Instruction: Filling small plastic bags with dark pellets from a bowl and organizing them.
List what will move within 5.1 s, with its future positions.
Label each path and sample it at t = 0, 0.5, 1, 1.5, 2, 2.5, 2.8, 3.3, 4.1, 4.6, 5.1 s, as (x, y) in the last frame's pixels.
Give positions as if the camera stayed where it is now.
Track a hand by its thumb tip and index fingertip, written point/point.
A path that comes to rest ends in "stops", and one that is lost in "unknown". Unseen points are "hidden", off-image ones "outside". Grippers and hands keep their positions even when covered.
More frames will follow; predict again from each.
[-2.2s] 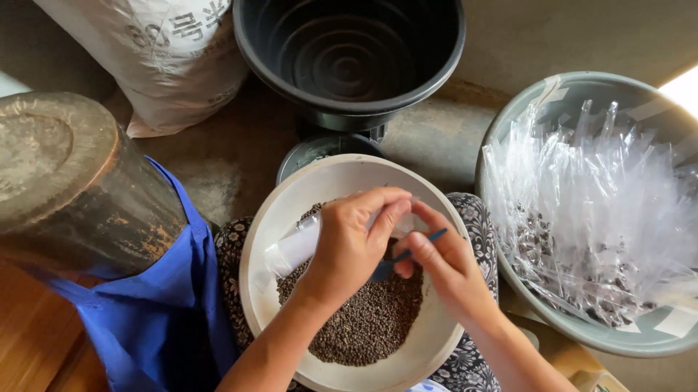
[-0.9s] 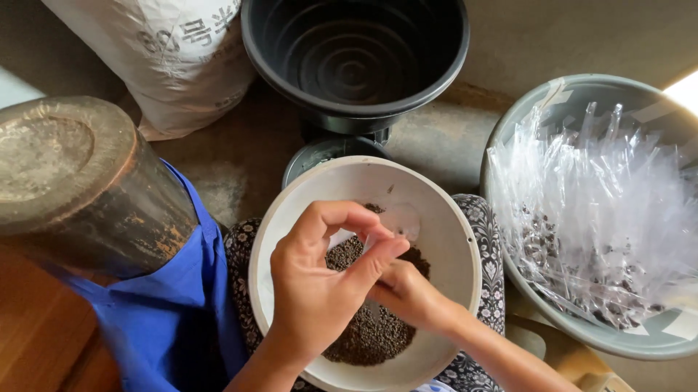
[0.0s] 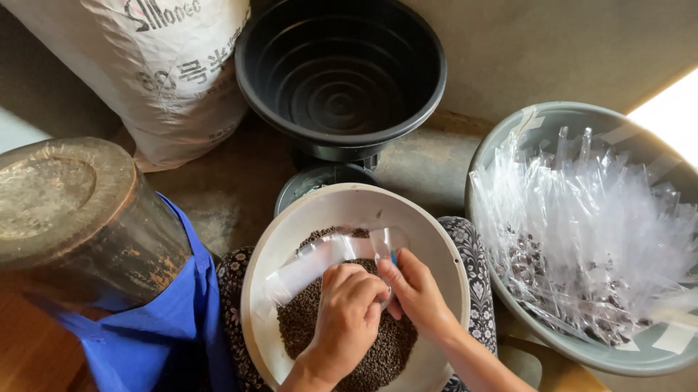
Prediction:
small blue plastic spoon: (394, 261) (409, 293) (420, 313) (556, 243) (503, 248) (415, 257) (417, 258) (473, 231) (393, 283) (399, 283) (543, 245)
small clear plastic bag: (383, 248) (375, 302) (352, 244) (543, 212) hidden hidden hidden hidden hidden hidden hidden
small clear plastic bag: hidden hidden hidden (391, 240) (363, 276) (374, 334) (370, 295) (412, 249) (369, 276) (368, 263) (533, 216)
left hand: (375, 297)/(384, 300) (370, 289)/(368, 286) (301, 187)/(307, 187) (389, 247)/(394, 252) (374, 300)/(361, 288) (400, 330)/(386, 315) (398, 273)/(377, 249) (381, 275)/(382, 287) (365, 275)/(363, 255) (357, 239)/(359, 238) (396, 253)/(402, 248)
right hand: (383, 264)/(388, 280) (390, 297)/(384, 319) (396, 307)/(395, 307) (539, 238)/(554, 231) (371, 289)/(366, 284) (412, 244)/(407, 268) (404, 269)/(395, 258) (450, 230)/(446, 233) (368, 294)/(372, 290) (380, 279)/(376, 284) (533, 243)/(538, 241)

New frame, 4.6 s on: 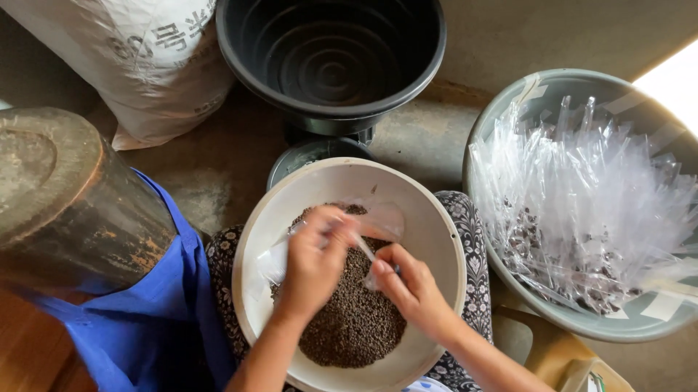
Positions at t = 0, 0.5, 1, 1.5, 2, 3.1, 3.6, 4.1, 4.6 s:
small blue plastic spoon: (396, 270) (541, 231) (475, 241) (386, 256) (361, 294) (383, 256) (412, 257) (536, 237) (409, 254)
small clear plastic bag: (364, 250) (531, 201) hidden hidden hidden hidden hidden hidden hidden
small clear plastic bag: hidden hidden (388, 225) (354, 310) (349, 289) (362, 270) (378, 260) (523, 196) hidden
left hand: (353, 226)/(354, 225) (393, 240)/(399, 235) (391, 250)/(398, 237) (370, 312)/(351, 306) (376, 252)/(346, 231) (359, 254)/(353, 243) (387, 274)/(381, 274) (389, 206)/(396, 214) (395, 235)/(399, 232)
right hand: (377, 266)/(373, 271) (531, 229)/(536, 226) (369, 267)/(361, 265) (384, 243)/(381, 262) (351, 311)/(336, 291) (366, 262)/(361, 266) (389, 263)/(383, 246) (520, 234)/(515, 231) (415, 241)/(404, 218)

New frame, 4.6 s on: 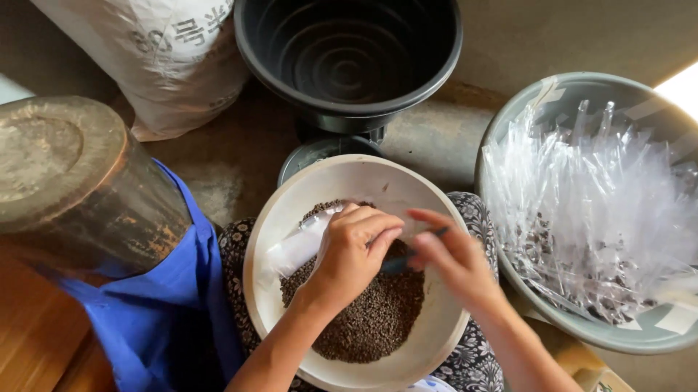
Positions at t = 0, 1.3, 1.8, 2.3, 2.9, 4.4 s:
small blue plastic spoon: (414, 250) hidden (383, 334) (394, 262) (408, 273) (508, 233)
small clear plastic bag: (397, 222) (378, 270) (353, 290) (373, 275) (382, 271) hidden
left hand: (401, 231)/(405, 228) (415, 282)/(393, 230) (354, 241)/(359, 231) (370, 257)/(368, 242) (380, 269)/(378, 263) (393, 228)/(402, 220)
right hand: (421, 238)/(410, 214) (380, 286)/(369, 259) (390, 332)/(357, 327) (377, 267)/(371, 272) (385, 283)/(383, 300) (531, 214)/(500, 221)

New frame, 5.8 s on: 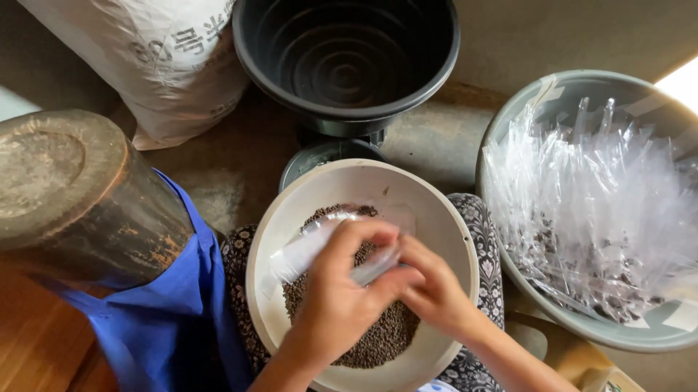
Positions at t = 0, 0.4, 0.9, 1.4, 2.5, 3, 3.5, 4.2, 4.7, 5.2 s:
small blue plastic spoon: hidden (412, 271) (400, 341) (403, 244) (549, 225) (379, 250) (406, 259) (495, 180) (416, 223) (411, 254)
small clear plastic bag: (376, 264) (383, 246) (356, 289) (386, 257) (535, 196) hidden hidden hidden hidden hidden
small clear plastic bag: hidden hidden hidden hidden (396, 224) (359, 273) (381, 298) (418, 222) (391, 254) (383, 258)
left hand: (416, 276)/(397, 235) (396, 257)/(370, 205) (346, 235)/(351, 218) (383, 265)/(386, 250) (394, 230)/(397, 228) (363, 293)/(334, 276) (405, 313)/(386, 296) (367, 260)/(374, 283) (380, 262)/(397, 252) (380, 262)/(375, 240)
right hand: (386, 289)/(374, 260) (379, 282)/(377, 259) (384, 340)/(371, 340) (388, 251)/(397, 251) (537, 221)/(536, 212) (374, 263)/(371, 265) (402, 252)/(400, 269) (473, 179)/(468, 191) (401, 231)/(397, 235) (388, 269)/(388, 262)

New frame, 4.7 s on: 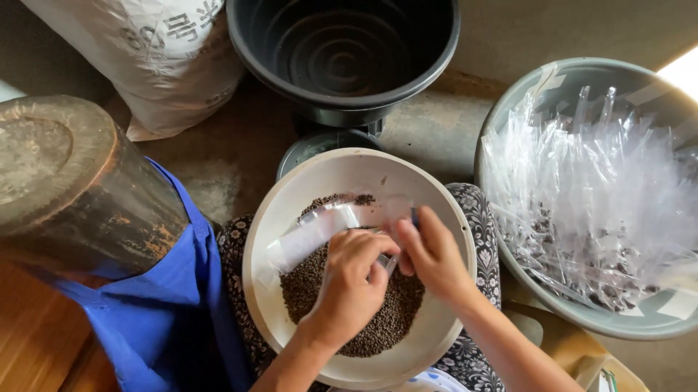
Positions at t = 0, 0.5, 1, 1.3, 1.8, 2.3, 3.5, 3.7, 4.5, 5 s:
small blue plastic spoon: (414, 220) (410, 250) (408, 255) (418, 288) (584, 216) (410, 235) (445, 224) (436, 231) (406, 257) (412, 251)
small clear plastic bag: (389, 250) (382, 255) (382, 261) (335, 224) (573, 189) hidden hidden hidden hidden hidden
small clear plastic bag: hidden hidden hidden (373, 241) (381, 246) (383, 249) (394, 297) (381, 263) (383, 230) (385, 255)
left hand: (378, 259)/(395, 249) (379, 259)/(374, 237) (374, 244)/(378, 252) (269, 167)/(275, 174) (372, 268)/(376, 273) (399, 258)/(399, 252) (411, 279)/(397, 260) (391, 246)/(367, 224) (378, 263)/(380, 239) (385, 274)/(382, 247)
right hand: (400, 227)/(396, 232) (386, 266)/(387, 259) (386, 253)/(377, 248) (395, 284)/(393, 289) (571, 215)/(576, 212) (399, 257)/(390, 245) (455, 220)/(434, 224) (369, 301)/(361, 292) (391, 278)/(391, 275) (385, 257)/(386, 250)

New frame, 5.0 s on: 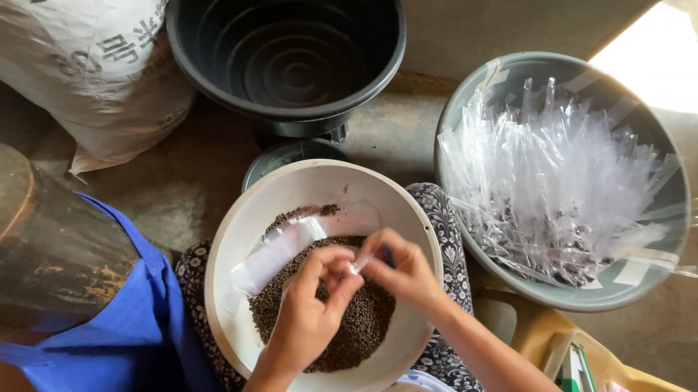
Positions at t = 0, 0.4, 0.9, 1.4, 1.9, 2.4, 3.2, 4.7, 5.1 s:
small blue plastic spoon: (387, 256) (390, 267) (521, 210) (380, 237) (369, 259) (388, 248) (368, 330) (519, 216) (470, 225)
small clear plastic bag: (359, 265) (359, 286) (510, 181) hidden hidden hidden hidden hidden hidden
small clear plastic bag: hidden hidden (365, 218) (358, 236) (327, 307) (367, 259) (341, 303) (469, 153) hidden
left hand: (360, 284)/(355, 258) (349, 260)/(352, 261) (370, 225)/(375, 227) (362, 240)/(367, 229) (348, 309)/(316, 302) (373, 268)/(351, 249) (336, 253)/(338, 235) (363, 193)/(369, 192) (368, 229)/(372, 222)
right hand: (361, 266)/(362, 258) (361, 267)/(353, 264) (504, 204)/(510, 206) (365, 246)/(356, 216) (366, 253)/(369, 266) (389, 252)/(374, 249) (361, 331)/(344, 327) (499, 206)/(499, 206) (480, 210)/(458, 218)

